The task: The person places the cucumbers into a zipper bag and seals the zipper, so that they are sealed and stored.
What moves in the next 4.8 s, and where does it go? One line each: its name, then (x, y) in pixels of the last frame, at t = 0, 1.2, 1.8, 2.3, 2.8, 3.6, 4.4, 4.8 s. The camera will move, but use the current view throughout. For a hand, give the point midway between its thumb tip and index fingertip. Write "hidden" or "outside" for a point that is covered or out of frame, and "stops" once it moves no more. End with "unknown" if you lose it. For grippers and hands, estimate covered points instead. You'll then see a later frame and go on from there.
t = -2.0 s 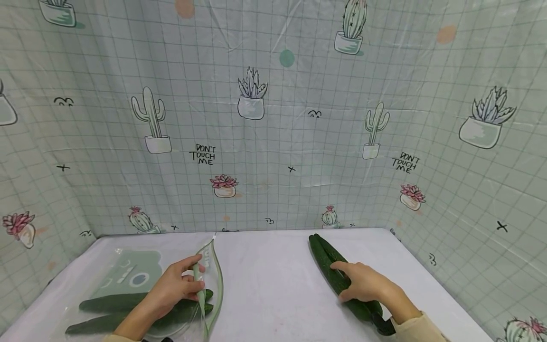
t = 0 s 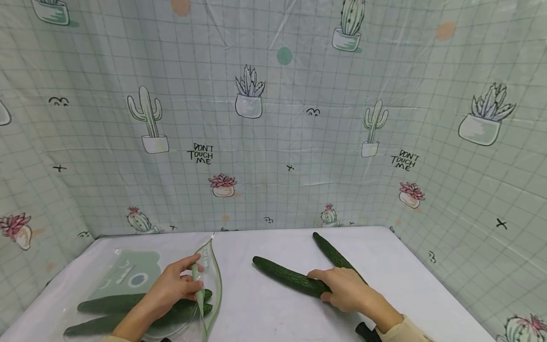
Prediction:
dark green cucumber: (298, 281) (232, 279) (202, 278) (193, 282) (203, 280) (186, 279) (165, 281) (160, 281)
left hand: (207, 266) (210, 261) (210, 263) (209, 264) (209, 263) (208, 261) (193, 259) (182, 265)
right hand: (315, 285) (263, 276) (235, 273) (227, 278) (241, 274) (227, 273) (205, 275) (201, 277)

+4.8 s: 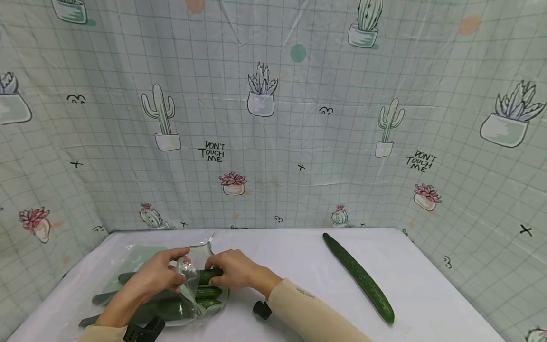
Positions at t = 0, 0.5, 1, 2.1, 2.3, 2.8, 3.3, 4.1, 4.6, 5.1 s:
left hand: (192, 262) (193, 265) (197, 266) (200, 267) (201, 266) (202, 266) (203, 267) (203, 267) stops
right hand: (211, 275) (214, 276) (220, 277) (219, 277) (220, 277) (258, 270) (317, 266) (357, 268) stops

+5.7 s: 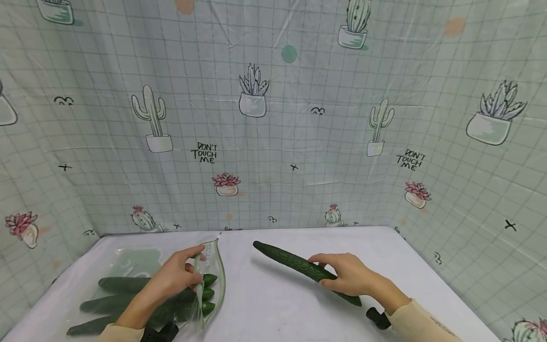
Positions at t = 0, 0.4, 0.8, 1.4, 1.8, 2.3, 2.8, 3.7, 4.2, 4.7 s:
dark green cucumber: (308, 269) (277, 272) (255, 271) (225, 262) (209, 266) (211, 269) (207, 269) (178, 266) (172, 266) (170, 266)
right hand: (314, 269) (287, 272) (267, 269) (237, 260) (225, 263) (229, 268) (246, 269) (220, 259) (213, 260) (212, 263)

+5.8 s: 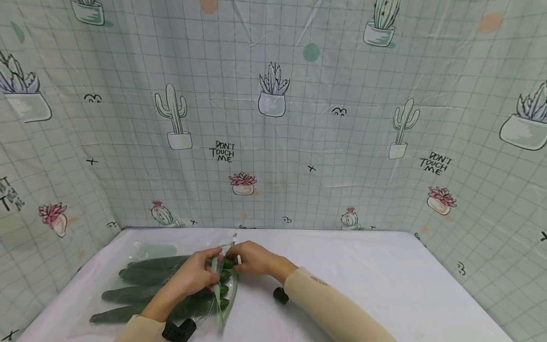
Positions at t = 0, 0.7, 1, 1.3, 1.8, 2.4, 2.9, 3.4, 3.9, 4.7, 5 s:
left hand: (225, 260) (223, 261) (223, 262) (224, 262) (226, 262) (231, 258) (225, 246) (229, 236) (237, 230) (235, 236) (237, 235)
right hand: (233, 262) (235, 264) (233, 263) (233, 264) (237, 263) (241, 248) (236, 238) (236, 240) (236, 239) (238, 242) (239, 245)

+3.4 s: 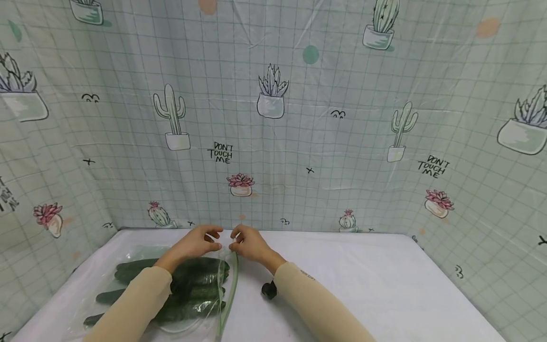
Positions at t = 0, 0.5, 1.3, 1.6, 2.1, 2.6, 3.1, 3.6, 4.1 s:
right hand: (233, 241) (234, 241) (236, 244) (237, 247) (235, 265) (236, 281) (232, 300) (229, 320) (227, 330)

